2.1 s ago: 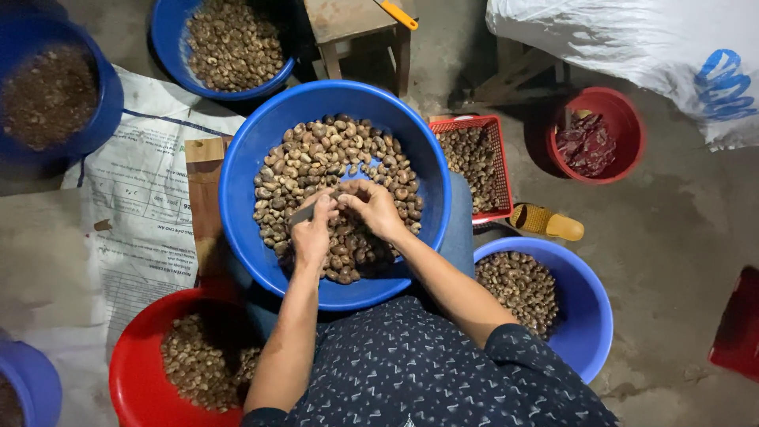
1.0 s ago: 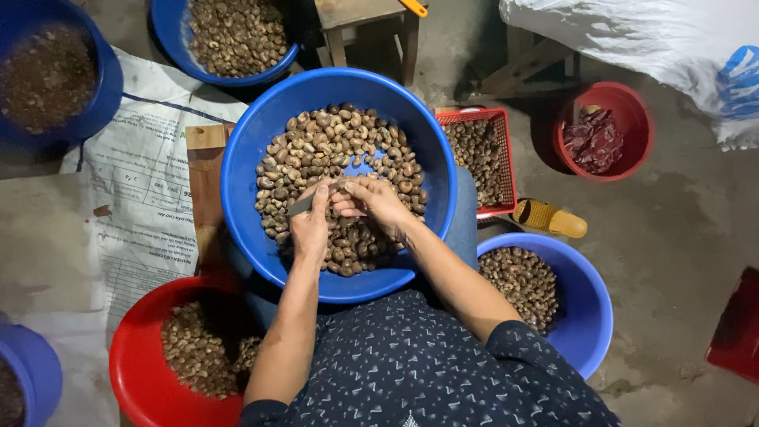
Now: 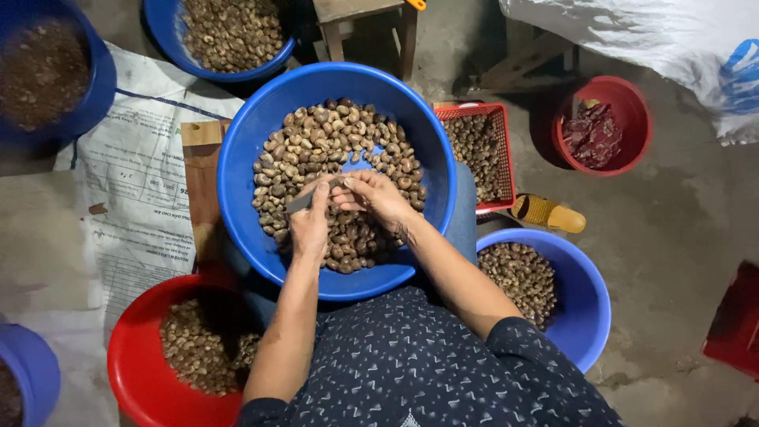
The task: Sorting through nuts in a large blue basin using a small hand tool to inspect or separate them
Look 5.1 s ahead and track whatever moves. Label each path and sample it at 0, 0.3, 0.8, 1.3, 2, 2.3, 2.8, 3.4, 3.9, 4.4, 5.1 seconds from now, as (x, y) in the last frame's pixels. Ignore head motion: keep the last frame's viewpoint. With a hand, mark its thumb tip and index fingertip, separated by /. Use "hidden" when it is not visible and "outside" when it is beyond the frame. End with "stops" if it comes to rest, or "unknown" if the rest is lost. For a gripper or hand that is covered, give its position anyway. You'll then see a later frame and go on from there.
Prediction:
right hand: (346, 181)/(339, 179) (426, 177)/(422, 168) (519, 263)/(526, 266) (377, 172)/(364, 157) (342, 171)/(346, 175) (340, 193)/(344, 185) (341, 204)/(333, 199) (345, 202)/(340, 196) (342, 177)/(338, 173) stops

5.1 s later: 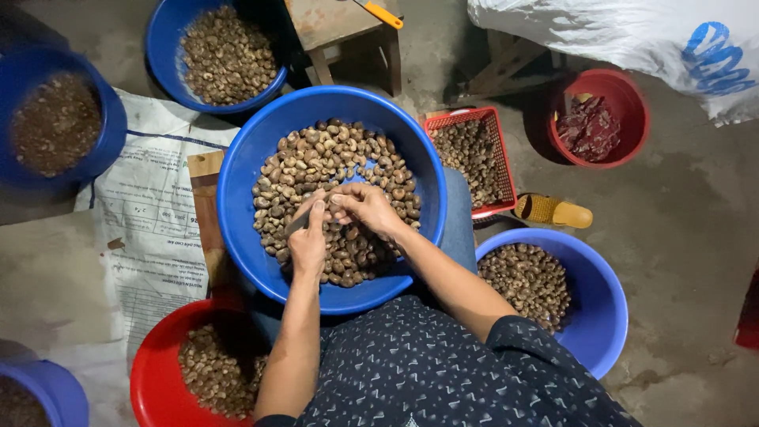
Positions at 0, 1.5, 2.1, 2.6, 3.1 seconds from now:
right hand: (333, 198)/(331, 191) (330, 209)/(328, 189) (334, 193)/(334, 202) (340, 187)/(342, 190) (497, 205)/(500, 209)

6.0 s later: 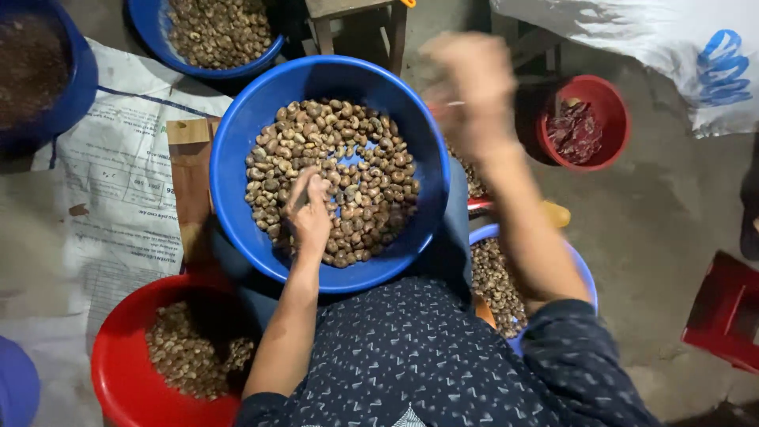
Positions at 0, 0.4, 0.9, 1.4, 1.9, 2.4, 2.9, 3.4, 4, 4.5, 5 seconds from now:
small grey metal knife: (301, 200) (295, 200) (298, 196) (318, 193) stops
left hand: (315, 181)/(318, 172) (301, 176)/(296, 164) (308, 177)/(307, 165) (336, 177)/(343, 168) stops
right hand: (447, 75)/(432, 60) (326, 206)/(314, 191) (336, 215)/(331, 207) (354, 173)/(353, 163) (354, 180)/(356, 160) (352, 182)/(353, 162) (354, 187)/(358, 166) (354, 186)/(351, 168) (355, 183)/(354, 160) (345, 187)/(351, 163) (353, 185)/(360, 163)

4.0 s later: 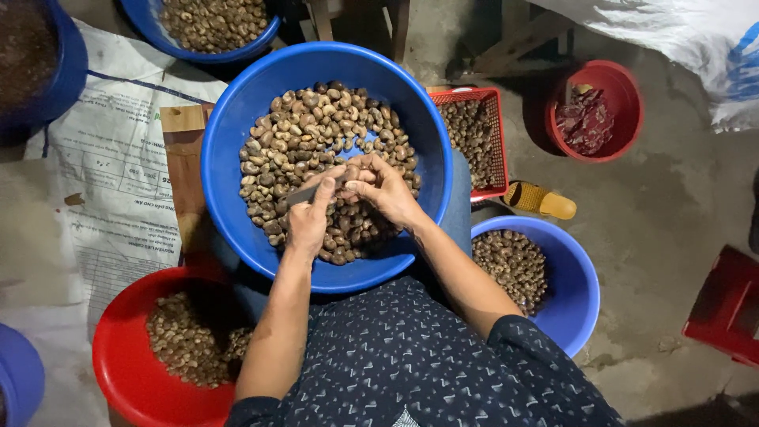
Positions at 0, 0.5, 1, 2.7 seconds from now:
left hand: (330, 179)/(342, 172) (324, 179)/(335, 168) (328, 177)/(338, 168) (347, 190)/(351, 185)
right hand: (349, 184)/(348, 160) (339, 189)/(344, 164) (346, 187)/(353, 164) (529, 247)/(539, 250)

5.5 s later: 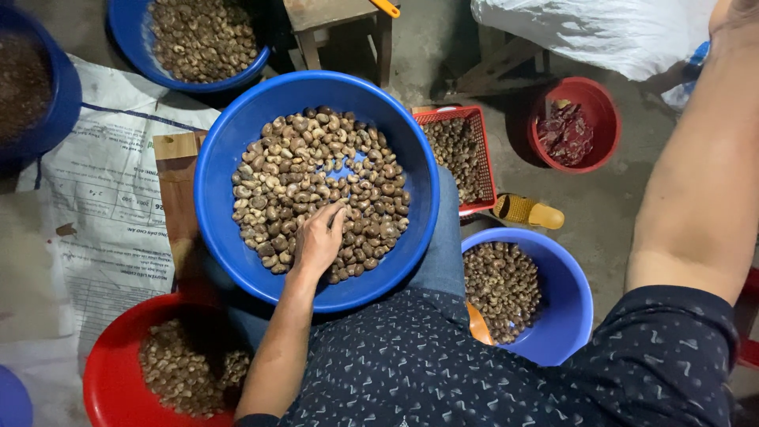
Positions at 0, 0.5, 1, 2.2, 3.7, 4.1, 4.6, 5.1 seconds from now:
left hand: (343, 214)/(343, 209) (339, 208)/(342, 203) (300, 199)/(305, 189) (307, 199)/(314, 192) (296, 198)/(305, 189) (303, 198)/(311, 191) stops

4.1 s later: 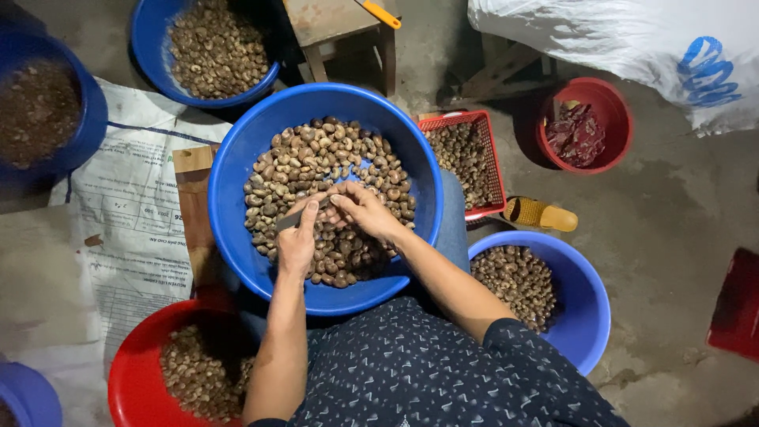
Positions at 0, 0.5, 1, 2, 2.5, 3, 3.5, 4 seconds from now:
small grey metal knife: (294, 219) (292, 218) (294, 218) (268, 220) (269, 222) (288, 220) stops
left hand: (313, 202)/(322, 195) (313, 201)/(323, 195) (313, 200)/(322, 193) (276, 198)/(285, 190) (275, 201)/(283, 193) (305, 200)/(313, 195) stops
right hand: (333, 198)/(326, 193) (334, 200)/(328, 190) (334, 205)/(329, 191) (504, 246)/(512, 234) (310, 219)/(302, 207) (326, 201)/(322, 195) (326, 202)/(324, 188) (326, 208)/(328, 191)

